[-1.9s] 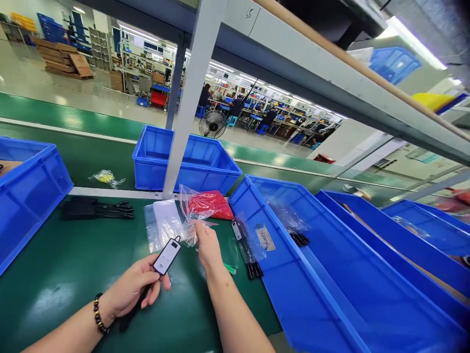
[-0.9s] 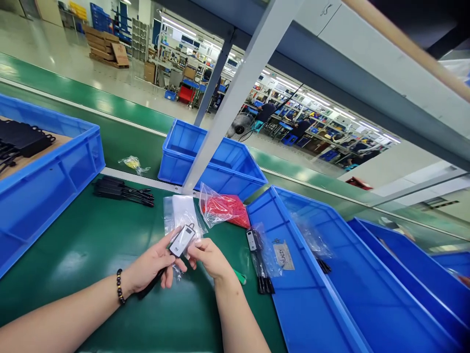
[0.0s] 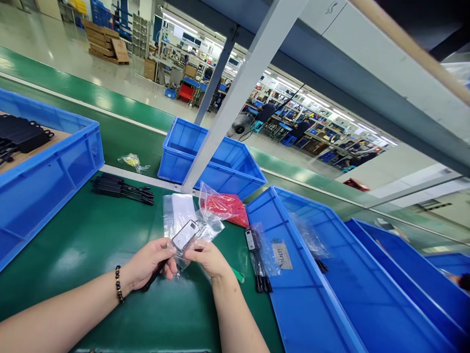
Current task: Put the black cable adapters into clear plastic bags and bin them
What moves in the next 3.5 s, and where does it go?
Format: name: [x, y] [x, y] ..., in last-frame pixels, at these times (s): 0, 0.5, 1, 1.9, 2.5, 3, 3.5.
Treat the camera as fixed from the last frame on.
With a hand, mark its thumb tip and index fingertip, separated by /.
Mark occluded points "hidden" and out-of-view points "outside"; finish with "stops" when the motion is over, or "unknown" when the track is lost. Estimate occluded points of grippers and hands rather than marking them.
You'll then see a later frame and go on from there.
black cable adapter with white label: [181, 239] [186, 237] [186, 242] [170, 247] [175, 257] [188, 240] [253, 243]
clear plastic bag: [200, 232] [196, 232] [196, 243] [187, 267] [187, 274] [183, 247] [255, 244]
left hand: [178, 248]/[180, 253] [179, 261]/[178, 239] [178, 255]/[182, 241] [183, 267]/[182, 265] [182, 279]/[179, 278] [183, 259]/[186, 254] [184, 266]/[188, 266]
right hand: [186, 253]/[187, 259] [190, 245]/[194, 257] [194, 246]/[198, 259] [190, 247]/[188, 258] [190, 240]/[191, 253] [196, 246]/[197, 257] [258, 241]/[258, 240]

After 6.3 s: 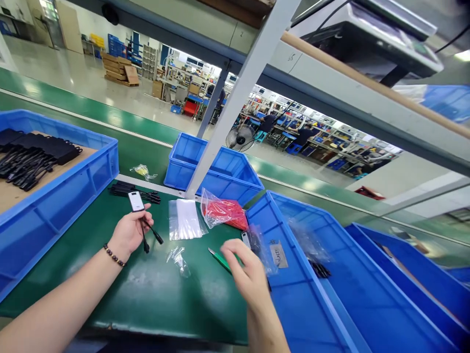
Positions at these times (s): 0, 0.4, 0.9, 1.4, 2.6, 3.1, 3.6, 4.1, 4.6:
black cable adapter with white label: [137, 205] [171, 233] [173, 235] [174, 235] [174, 239] stops
green-handled tweezers: [220, 260] [217, 241] hidden hidden hidden hidden hidden hidden hidden
left hand: [147, 213]/[148, 207] [168, 218]/[183, 228] [171, 226]/[179, 234] stops

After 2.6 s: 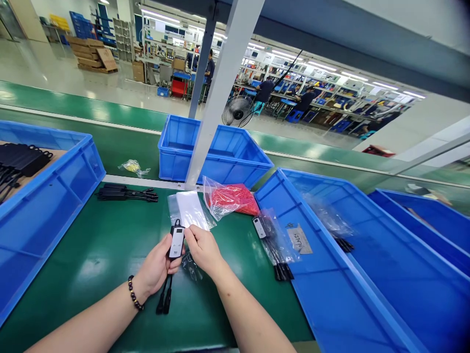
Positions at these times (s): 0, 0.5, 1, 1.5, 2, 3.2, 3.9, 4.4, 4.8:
black cable adapter with white label: [175, 247] [176, 246] [176, 247] [176, 246] [177, 248] [177, 246] [162, 232] [157, 219] [155, 218]
left hand: [173, 234]/[182, 242] [172, 234]/[181, 241] [172, 233]/[182, 240] [172, 234]/[181, 242] [173, 235]/[182, 242] [174, 235]/[182, 242] [166, 232]/[169, 227] [162, 227]/[166, 222] [160, 227]/[164, 222]
right hand: [186, 230]/[189, 244] [189, 230]/[189, 241] [187, 232]/[192, 247] [190, 230]/[189, 240] [188, 231]/[192, 244] [188, 231]/[191, 244] [185, 251]/[195, 253] [203, 241]/[200, 241] [190, 236]/[189, 238]

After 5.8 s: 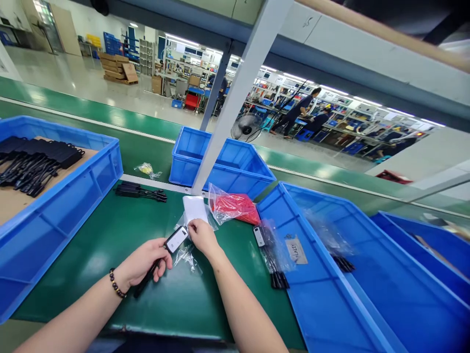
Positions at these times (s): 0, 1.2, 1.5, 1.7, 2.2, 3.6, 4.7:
black cable adapter with white label: [173, 243] [167, 232] [165, 227] [167, 231] [172, 236] [186, 233] [175, 250]
clear plastic bag: [184, 241] [175, 225] [172, 218] [174, 224] [179, 233] [187, 232] [181, 261]
left hand: [172, 251]/[175, 249] [167, 238]/[168, 229] [164, 234]/[165, 236] [167, 236]/[167, 239] [172, 251]/[177, 237] [173, 255]/[176, 236] [178, 264]/[179, 259]
right hand: [191, 228]/[188, 230] [174, 237]/[174, 240] [178, 225]/[175, 236] [176, 225]/[174, 239] [183, 229]/[184, 238] [178, 244]/[181, 255] [185, 228]/[184, 240]

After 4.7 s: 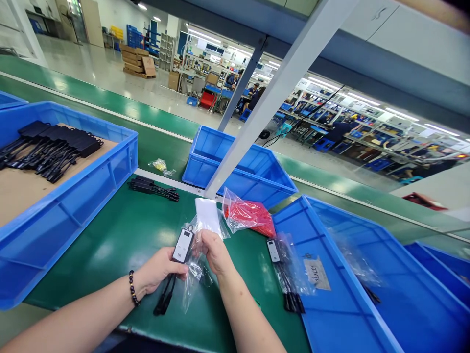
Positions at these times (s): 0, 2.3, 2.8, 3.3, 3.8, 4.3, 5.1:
black cable adapter with white label: [181, 250] [270, 252] stops
clear plastic bag: [194, 267] [286, 264] stops
black cable adapter with white label: hidden hidden [143, 187] [142, 192] [162, 211] [179, 236] [190, 252]
green-handled tweezers: hidden [245, 269] [232, 278] [239, 276] [222, 262] [195, 279] hidden
left hand: [190, 270]/[191, 264] [179, 245]/[178, 240] [134, 196]/[138, 186] [134, 196]/[136, 193] [164, 201]/[160, 172] [181, 219]/[181, 215] [188, 235]/[197, 254]
right hand: [200, 233]/[197, 244] [227, 273]/[230, 265] [235, 282]/[230, 275] [234, 275]/[234, 274] [203, 251]/[201, 254] [181, 271]/[186, 282] [207, 240]/[202, 248]

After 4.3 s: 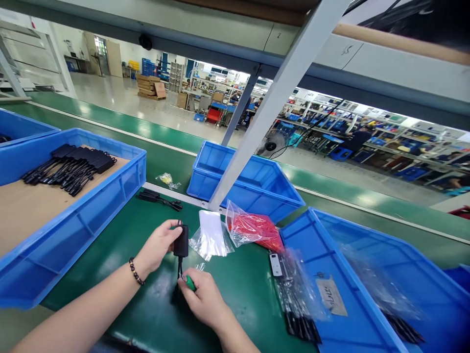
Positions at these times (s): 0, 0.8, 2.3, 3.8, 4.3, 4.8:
black cable adapter with white label: [181, 245] [191, 262] [191, 264] [182, 250] [183, 238] [182, 234]
green-handled tweezers: [189, 282] hidden hidden [205, 254] [234, 269] hidden
left hand: [183, 228]/[184, 225] [190, 245]/[198, 265] [190, 247]/[198, 266] [183, 235]/[190, 248] [186, 249]/[189, 239] [185, 243]/[186, 242]
right hand: [182, 281]/[187, 292] [208, 251]/[204, 259] [206, 251]/[204, 261] [208, 259]/[211, 274] [233, 267]/[236, 270] [207, 254]/[206, 256]

